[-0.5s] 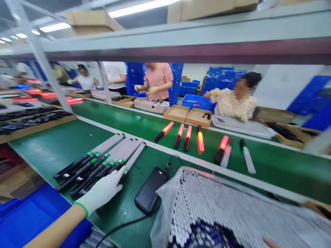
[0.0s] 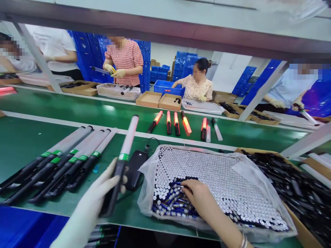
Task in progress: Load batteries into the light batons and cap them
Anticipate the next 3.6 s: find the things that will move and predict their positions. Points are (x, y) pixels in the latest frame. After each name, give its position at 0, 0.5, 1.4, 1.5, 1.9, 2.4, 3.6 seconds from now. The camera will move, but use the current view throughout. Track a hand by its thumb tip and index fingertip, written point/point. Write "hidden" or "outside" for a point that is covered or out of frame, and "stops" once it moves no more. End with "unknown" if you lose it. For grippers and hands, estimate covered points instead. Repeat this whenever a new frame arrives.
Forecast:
light baton with black handle: (123, 161) (162, 158) (174, 158) (175, 158) (175, 158) (176, 159) (187, 164)
blue and silver battery: hidden hidden hidden hidden (187, 181) (176, 188) hidden
left hand: (122, 175)/(117, 159) (155, 167)/(155, 158) unknown
right hand: (187, 188)/(181, 187) (190, 207)/(182, 203) (196, 182)/(192, 181) (194, 180)/(191, 181) (191, 182)/(189, 186) (179, 182)/(177, 179) (191, 190)/(185, 183)

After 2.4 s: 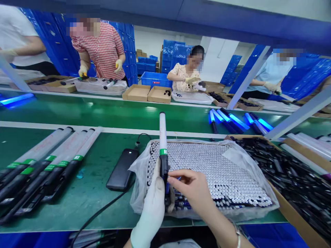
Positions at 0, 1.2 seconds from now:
light baton with black handle: (164, 156) (175, 162)
left hand: (162, 176)/(158, 161) (169, 180)/(165, 163)
right hand: (170, 178)/(168, 176) (184, 184)/(177, 178)

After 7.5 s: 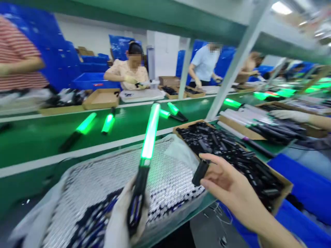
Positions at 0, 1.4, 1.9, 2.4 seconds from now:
light baton with black handle: (145, 165) (70, 130) (87, 134) (87, 134)
left hand: (134, 190)/(135, 180) (86, 137)/(82, 135) (72, 164)/(69, 162) outside

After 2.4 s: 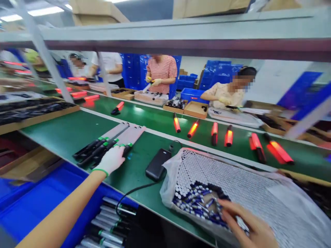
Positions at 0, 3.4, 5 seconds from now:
light baton with black handle: (127, 147) (196, 158) (201, 163)
left hand: (124, 157)/(123, 152) (195, 175)/(189, 161) (190, 175)/(192, 167)

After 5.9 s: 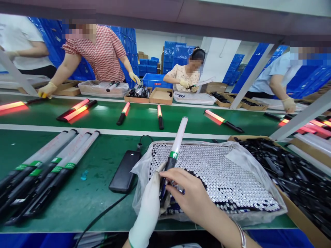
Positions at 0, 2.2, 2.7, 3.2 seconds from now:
black plastic battery cover: hidden hidden (295, 156) (290, 176)
right hand: (170, 185)/(159, 176) (286, 162)/(281, 160) (291, 158)/(287, 156) (288, 181)/(279, 174)

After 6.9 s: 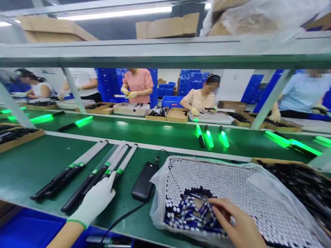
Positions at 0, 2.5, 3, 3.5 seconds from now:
light baton with black handle: (119, 172) hidden (183, 169) (184, 170)
right hand: (208, 205)/(204, 202) (195, 205)/(191, 201) (201, 190)/(196, 190) (195, 192)/(189, 189)

